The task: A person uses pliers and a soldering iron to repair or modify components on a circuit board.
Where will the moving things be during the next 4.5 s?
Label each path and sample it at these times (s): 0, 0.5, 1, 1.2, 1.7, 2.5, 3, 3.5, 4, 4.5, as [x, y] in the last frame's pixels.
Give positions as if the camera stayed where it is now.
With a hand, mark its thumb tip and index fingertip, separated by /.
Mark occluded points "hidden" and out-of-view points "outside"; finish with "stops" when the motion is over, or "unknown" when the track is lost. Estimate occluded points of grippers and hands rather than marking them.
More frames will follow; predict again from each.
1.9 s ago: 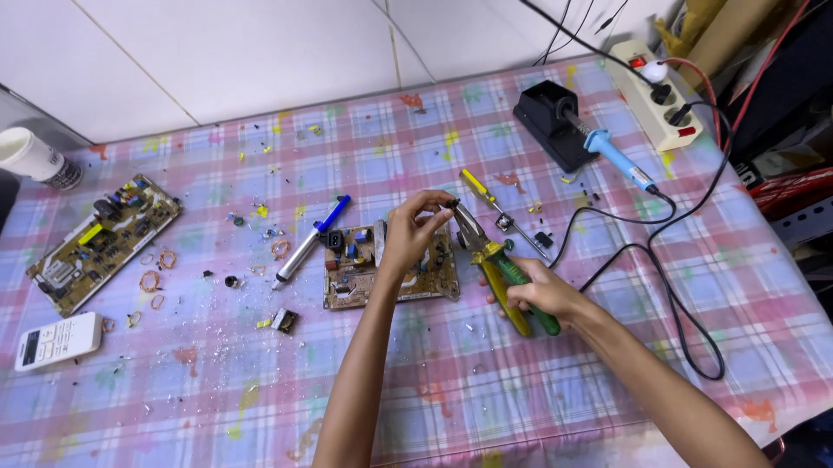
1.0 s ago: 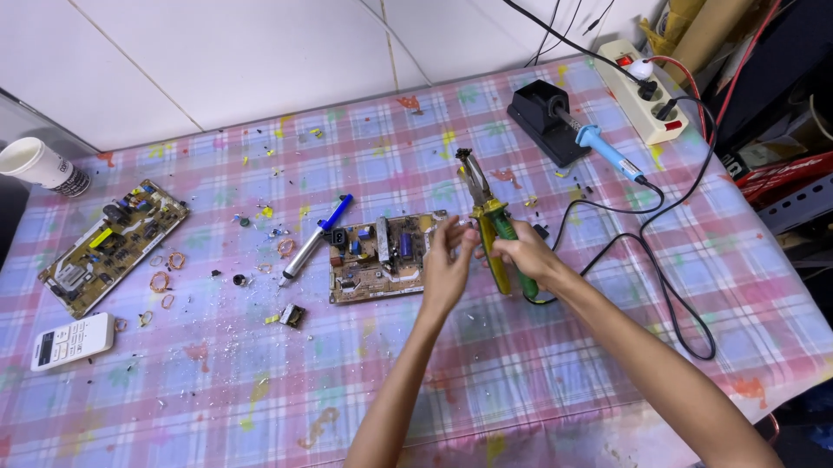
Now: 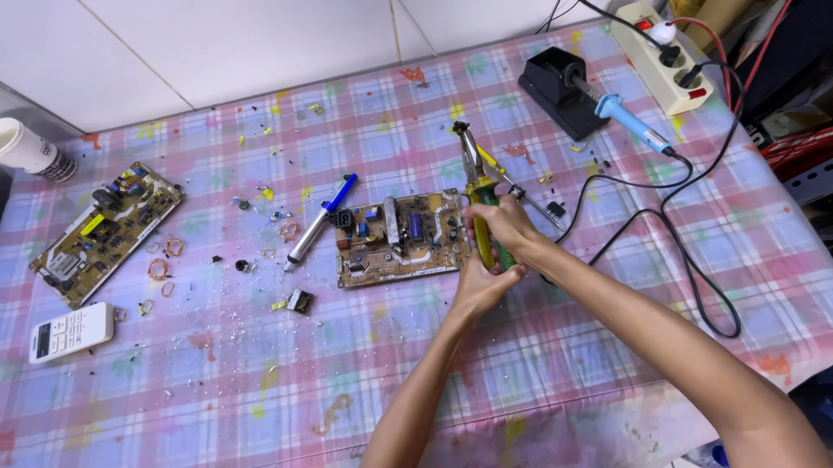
green and yellow handled pliers: [484, 203] [484, 200] [491, 203] [489, 202] [513, 216] [516, 262] [512, 255] [497, 248] [516, 227] [516, 214]
small black coil component: [459, 127] [458, 128] [468, 130] [465, 130] [477, 148] [456, 212] [448, 209] [433, 202] [437, 205] [493, 223]
left hand: [532, 268]/[506, 257] [530, 260]/[510, 257] [543, 267]/[518, 260] [542, 265]/[519, 260] [484, 237]/[479, 251] [458, 216]/[454, 201] [453, 215]/[451, 200] [434, 208]/[429, 195] [441, 214]/[435, 196] [489, 230]/[483, 214]
right hand: [465, 215]/[469, 227] [467, 214]/[466, 212] [476, 223]/[473, 219] [474, 223]/[471, 217] [512, 248]/[496, 225] [535, 294]/[493, 274] [510, 281]/[506, 262] [527, 276]/[498, 272] [518, 261]/[527, 250] [506, 233]/[509, 214]

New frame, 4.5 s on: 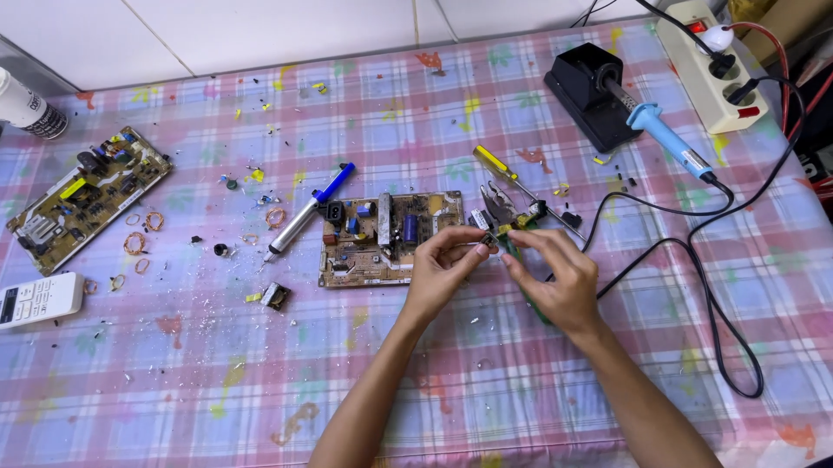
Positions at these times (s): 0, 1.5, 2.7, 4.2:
left hand: [485, 247]/[481, 227] [488, 248]/[480, 226] [496, 259]/[491, 235] [501, 263]/[492, 237]

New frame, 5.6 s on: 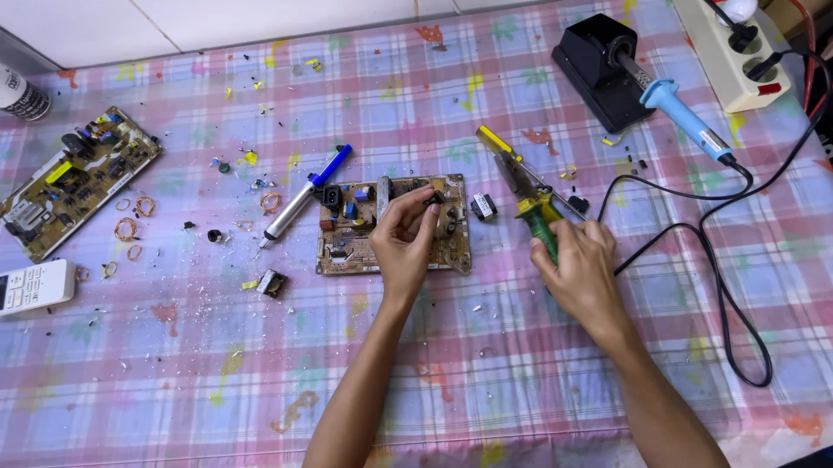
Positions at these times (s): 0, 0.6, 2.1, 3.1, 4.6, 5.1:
green and yellow handled pliers: [540, 217] [535, 226] [495, 256] [490, 243] [475, 194] [464, 167]
small black coil component: [436, 198] [423, 190] [427, 195] [432, 177] [441, 118] [440, 70]
left hand: [435, 207]/[430, 192] [419, 200]/[419, 184] [421, 201]/[416, 195] [425, 198]/[421, 176] [521, 279]/[444, 209] [505, 263]/[460, 220]
right hand: [535, 244]/[549, 238] [528, 258]/[533, 253] [499, 293]/[507, 289] [489, 271]/[480, 255] [469, 225]/[476, 217] [437, 202]/[447, 185]

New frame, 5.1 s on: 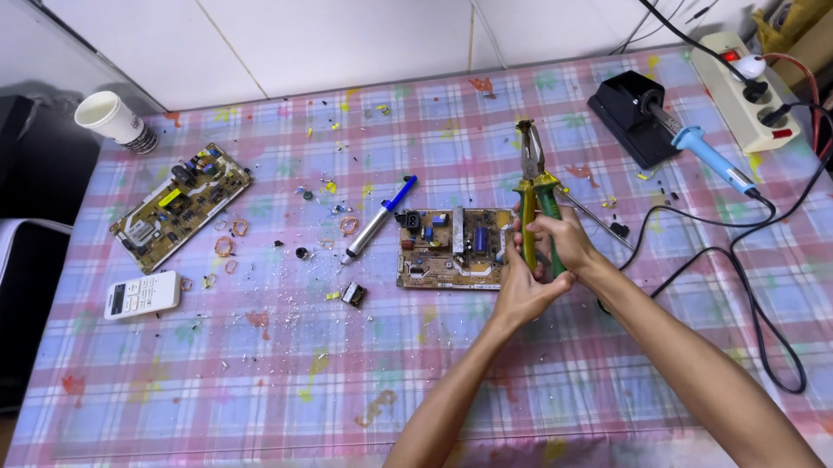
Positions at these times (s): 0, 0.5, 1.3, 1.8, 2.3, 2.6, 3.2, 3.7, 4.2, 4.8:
green and yellow handled pliers: [538, 199] [526, 201] [553, 215] [566, 260] [577, 266] [567, 264] [556, 268] [577, 250] [583, 251] [570, 260]
small black coil component: [525, 125] [509, 129] [523, 144] [516, 199] [529, 204] [521, 202] [484, 204] [485, 205] [481, 209] [488, 204]
left hand: [574, 277]/[526, 243] [566, 273]/[518, 245] [577, 275]/[551, 261] [529, 210]/[518, 191] [535, 206]/[531, 201] [526, 205]/[523, 202] [479, 207]/[484, 199] [475, 209]/[485, 198] [474, 211]/[484, 208] [493, 214]/[482, 198]
right hand: [518, 227]/[523, 213] [503, 225]/[507, 214] [538, 249]/[539, 243] [564, 285]/[548, 267] [589, 298]/[566, 290] [577, 292]/[553, 266] [579, 279]/[525, 270] [598, 264]/[553, 255] [578, 269]/[560, 262] [583, 293]/[549, 258]

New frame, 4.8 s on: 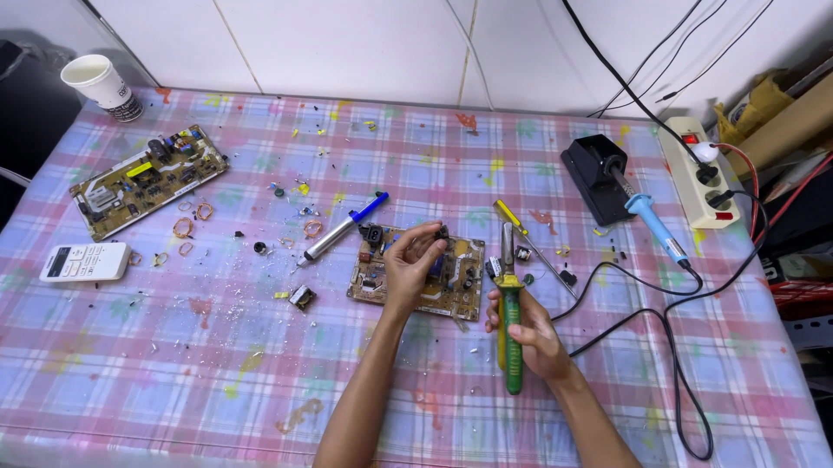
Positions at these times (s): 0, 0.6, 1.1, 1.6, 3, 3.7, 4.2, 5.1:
green and yellow handled pliers: [509, 299] [490, 306] [482, 313] [482, 309] [495, 302] [502, 296] [507, 298] [507, 248]
small black coil component: [442, 233] [440, 233] [447, 235] [449, 239] [453, 242] [455, 249] [458, 252] [497, 176]
left hand: [445, 243]/[438, 226] [434, 235]/[437, 228] [442, 241]/[441, 228] [446, 244]/[445, 235] [451, 246]/[451, 237] [453, 253]/[453, 244] [457, 254]/[458, 244] [538, 307]/[506, 279]
right hand: [514, 333]/[491, 294] [489, 343]/[472, 293] [494, 352]/[478, 317] [468, 355]/[477, 307] [489, 335]/[496, 309] [494, 318]/[511, 279] [505, 323]/[517, 282] [492, 262]/[495, 257]

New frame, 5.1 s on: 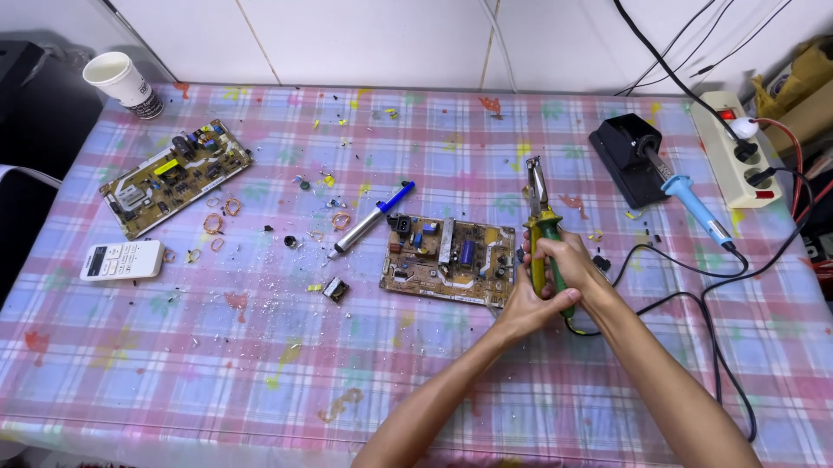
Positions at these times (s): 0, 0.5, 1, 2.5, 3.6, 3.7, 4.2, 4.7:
green and yellow handled pliers: [544, 234] [542, 234] [545, 240] [545, 286] [565, 267] stops
small black coil component: [532, 161] [522, 162] [520, 174] [487, 222] [542, 272] [548, 274] [554, 277] [543, 274]
left hand: [579, 294]/[540, 265] [586, 287]/[544, 265] [582, 291]/[546, 269] [492, 234]/[488, 217] [546, 287]/[540, 272] [546, 285]/[543, 268] [550, 294]/[551, 273] [539, 288]/[541, 265]
right hand: [530, 249]/[531, 244] [528, 247]/[528, 248] [530, 253]/[530, 254] [531, 311]/[535, 300] [551, 272]/[546, 267] [557, 270]/[553, 266] [559, 271]/[559, 265] [554, 268]/[557, 256]

